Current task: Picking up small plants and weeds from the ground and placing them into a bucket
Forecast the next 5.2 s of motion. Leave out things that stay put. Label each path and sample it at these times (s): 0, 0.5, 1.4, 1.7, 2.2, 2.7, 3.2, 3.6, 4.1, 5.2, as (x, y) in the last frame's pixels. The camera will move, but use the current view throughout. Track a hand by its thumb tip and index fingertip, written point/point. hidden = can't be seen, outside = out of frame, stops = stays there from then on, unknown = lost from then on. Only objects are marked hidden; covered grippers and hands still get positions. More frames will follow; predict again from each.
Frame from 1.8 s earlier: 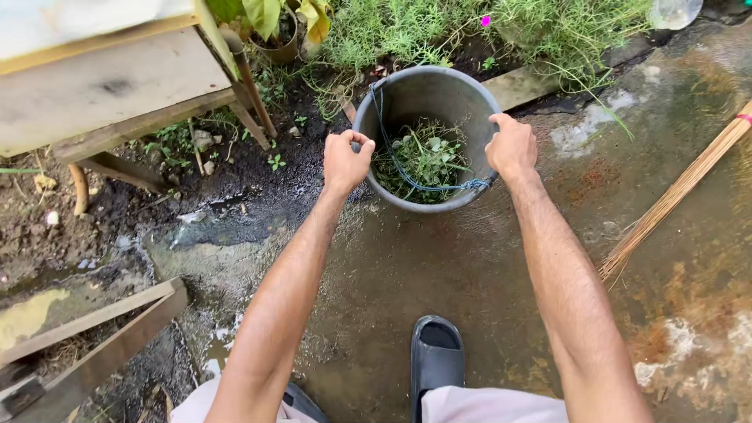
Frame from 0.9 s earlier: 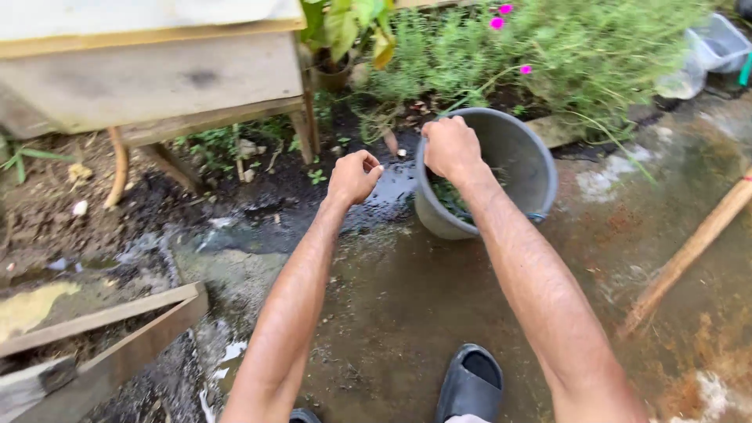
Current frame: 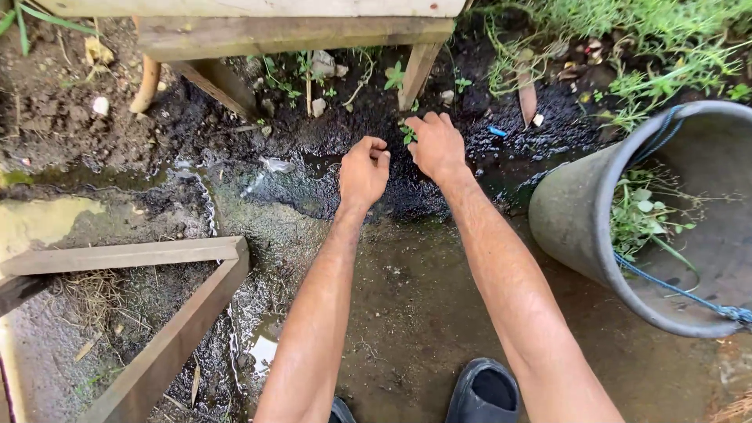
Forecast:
tiny green seedling: (408, 134) (421, 132) (448, 128) (499, 116) outside outside outside outside hidden hidden
left hand: (385, 154)/(385, 148) (382, 146)/(383, 142) (407, 142)/(406, 135) (474, 135)/(477, 118) outside outside outside outside (658, 135)/(670, 122) (382, 110)/(384, 86)
right hand: (413, 146)/(409, 124) (417, 136)/(415, 131) (443, 126)/(438, 123) (484, 120)/(481, 112) outside/(750, 118) outside outside outside (721, 154)/(705, 141) (425, 118)/(416, 115)

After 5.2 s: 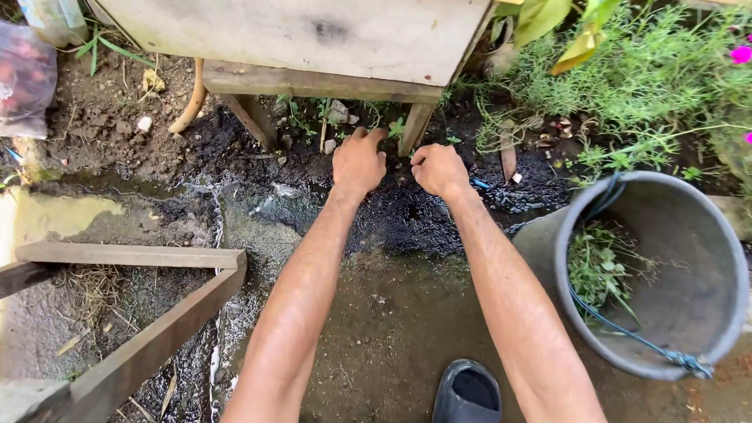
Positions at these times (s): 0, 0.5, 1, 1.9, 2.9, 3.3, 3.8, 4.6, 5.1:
small broad-leaved weed: (396, 127) (383, 127) (374, 140) (372, 148) (604, 184) hidden hidden hidden hidden
left hand: (382, 154)/(386, 135) (388, 141)/(394, 139) (374, 146)/(371, 144) (366, 155)/(369, 151) (605, 201)/(606, 192) (630, 241)/(640, 232) (499, 168)/(503, 165) (454, 122)/(461, 107) (443, 144)/(451, 126)
right hand: (418, 165)/(411, 162) (406, 170)/(401, 167) (392, 157)/(392, 147) (378, 151)/(372, 144) (609, 175)/(609, 168) (656, 234)/(642, 228) (544, 151)/(536, 144) (460, 140)/(458, 129) (459, 139)/(454, 132)

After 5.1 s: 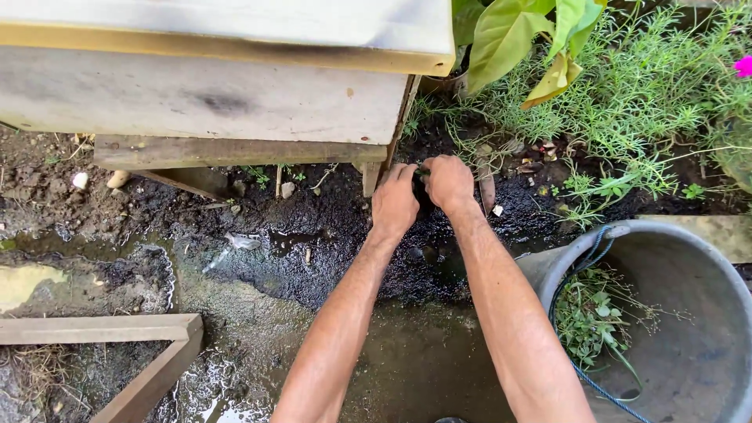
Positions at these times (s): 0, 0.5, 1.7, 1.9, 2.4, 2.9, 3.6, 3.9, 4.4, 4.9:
small green weed sprout: (423, 176) (422, 175) hidden hidden hidden (356, 190) hidden hidden hidden hidden
left hand: (408, 188)/(416, 167) (408, 189)/(416, 171) (414, 191)/(418, 175) (415, 190)/(417, 177) (410, 196)/(413, 193) (351, 208)/(344, 190) (104, 225)/(112, 221) (119, 241)/(121, 234) (145, 230)/(139, 226) (260, 194)/(260, 189)
right hand: (428, 177)/(423, 168) (429, 171)/(424, 168) (421, 165)/(421, 163) (422, 163)/(423, 162) (431, 160)/(428, 155) (369, 178)/(368, 173) (153, 178)/(164, 177) (168, 195)/(178, 194) (185, 174)/(182, 163) (268, 164)/(263, 153)

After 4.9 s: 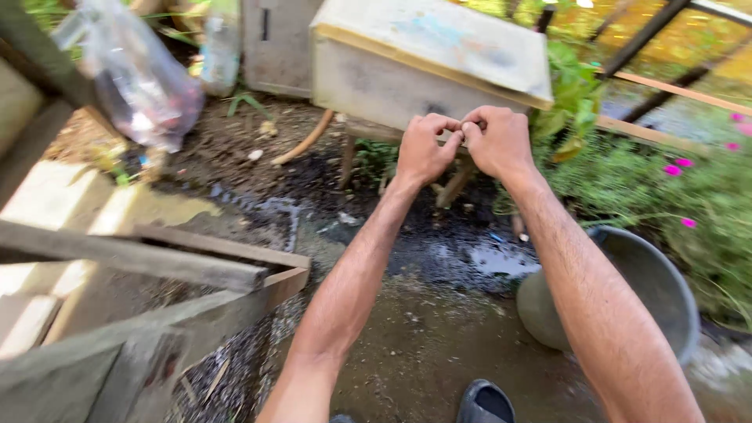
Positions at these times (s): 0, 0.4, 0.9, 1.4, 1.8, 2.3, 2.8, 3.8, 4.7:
small green weed sprout: hidden hidden (635, 227) (625, 267) hidden hidden hidden hidden hidden
left hand: (461, 134)/(461, 132) (567, 164)/(557, 166) (632, 228)/(628, 227) (627, 259)/(628, 255) (606, 247)/(609, 250) (592, 245)/(592, 247) (531, 197)/(533, 199) (480, 191)/(477, 179) (457, 198)/(457, 188)
right hand: (466, 124)/(462, 121) (572, 157)/(564, 157) (642, 223)/(639, 226) (652, 262)/(642, 264) (646, 259)/(634, 261) (613, 258)/(609, 259) (553, 220)/(551, 217) (486, 171)/(475, 159) (466, 184)/(461, 176)

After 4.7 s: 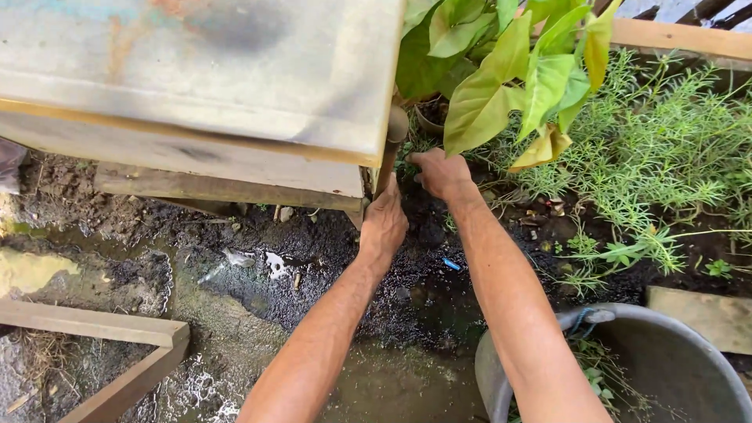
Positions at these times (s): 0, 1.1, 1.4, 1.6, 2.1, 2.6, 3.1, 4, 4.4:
long-stemmed leafy weed: (410, 159) (410, 159) (410, 159) (410, 159) (410, 159) (410, 159) (411, 161) (412, 165) (431, 167)
left hand: (394, 213)/(394, 196) (386, 222)/(387, 210) (390, 217)/(391, 203) (394, 213)/(393, 199) (400, 216)/(396, 202) (391, 226)/(387, 212) (385, 236)/(383, 221) (403, 224)/(402, 214) (414, 187)/(417, 166)
right hand: (417, 179)/(411, 165) (416, 176)/(416, 171) (429, 174)/(425, 169) (433, 167)/(433, 163) (424, 148)/(418, 143) (408, 166)/(410, 160) (388, 176)/(392, 171) (412, 169)/(416, 167) (428, 165)/(429, 167)

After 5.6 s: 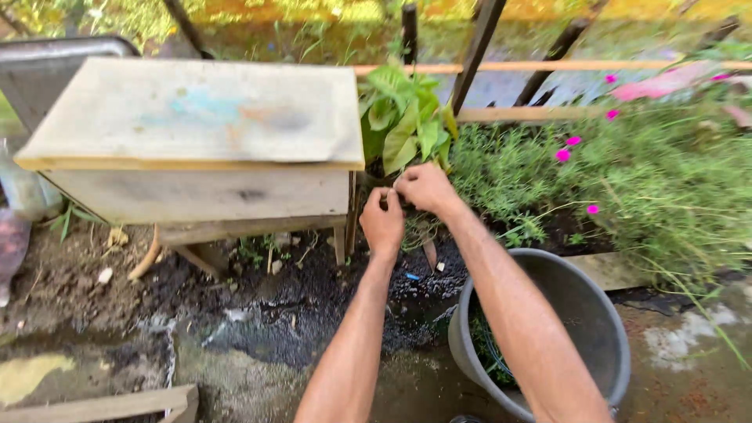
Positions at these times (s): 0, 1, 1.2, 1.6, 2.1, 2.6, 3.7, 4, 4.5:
long-stemmed leafy weed: hidden hidden hidden (593, 249) (590, 296) (530, 291) (606, 322) (608, 323) (576, 311)
left hand: (385, 191)/(396, 196) (521, 225)/(515, 227) (543, 246)/(539, 244) (559, 288)/(547, 286) (557, 323)/(543, 321) (513, 317)/(495, 318) (540, 322)/(531, 319) (539, 315)/(527, 301) (552, 316)/(545, 308)
right hand: (394, 188)/(395, 192) (524, 216)/(520, 215) (546, 234)/(544, 238) (549, 271)/(544, 271) (551, 304)/(540, 304) (500, 290)/(497, 285) (569, 321)/(563, 313) (565, 330)/(556, 324) (554, 324)/(546, 317)

